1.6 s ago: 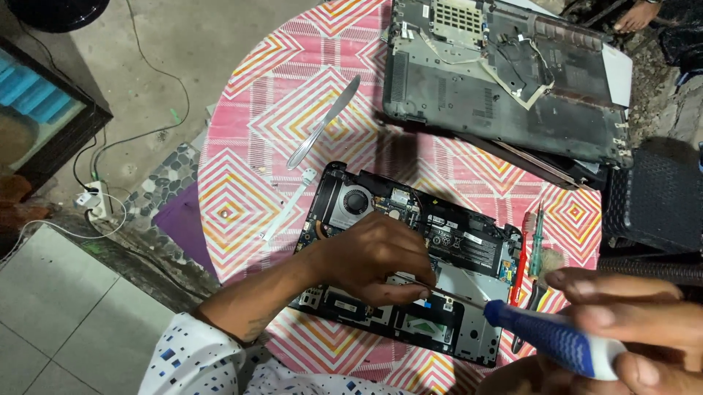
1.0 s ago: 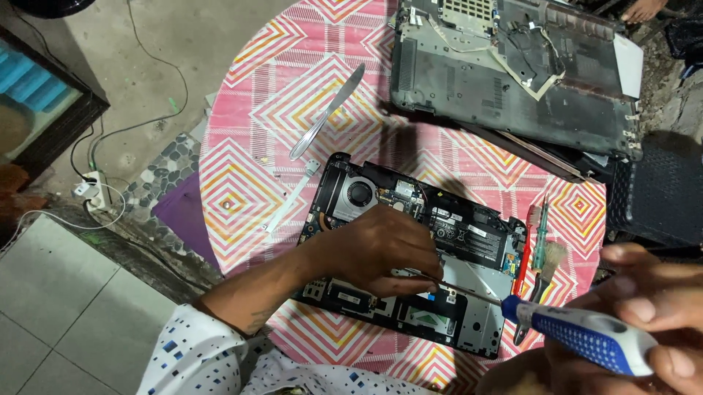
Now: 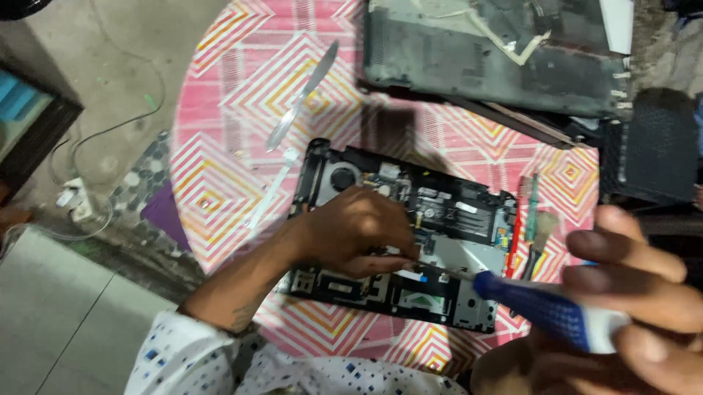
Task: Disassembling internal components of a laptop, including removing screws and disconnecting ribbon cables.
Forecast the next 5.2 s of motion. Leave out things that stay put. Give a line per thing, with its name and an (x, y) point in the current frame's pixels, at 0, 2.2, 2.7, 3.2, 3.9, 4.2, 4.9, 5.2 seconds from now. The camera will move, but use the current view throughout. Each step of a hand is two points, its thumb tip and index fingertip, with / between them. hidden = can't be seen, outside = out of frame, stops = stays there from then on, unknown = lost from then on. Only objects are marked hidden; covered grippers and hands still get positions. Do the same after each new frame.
long screwdriver with blue and white handle: (490, 286) hidden hidden (500, 287) (497, 280) (501, 275) (502, 275) (508, 296)

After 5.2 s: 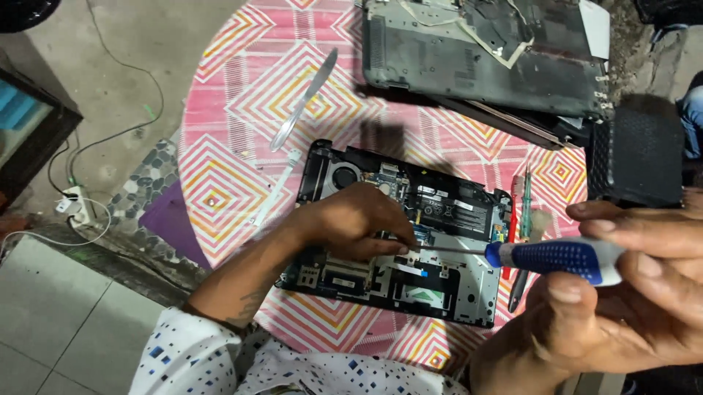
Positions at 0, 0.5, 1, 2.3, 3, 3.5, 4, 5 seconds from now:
long screwdriver with blue and white handle: (500, 255) (577, 221) (571, 240) (562, 282) (555, 257) (550, 260) (544, 250) (630, 257)
left hand: (406, 250)/(416, 247) (423, 256)/(430, 248) (313, 122)/(326, 129) (407, 249)/(406, 246) (415, 258)/(420, 255) (419, 261)/(420, 255) (416, 260)/(420, 250) (320, 271)/(297, 252)
right hand: (575, 284)/(646, 265) (410, 264)/(410, 256) (487, 227)/(481, 222) (461, 260)/(451, 252) (468, 253)/(459, 250) (472, 256)/(464, 252) (497, 248)/(489, 249) (561, 248)/(544, 246)

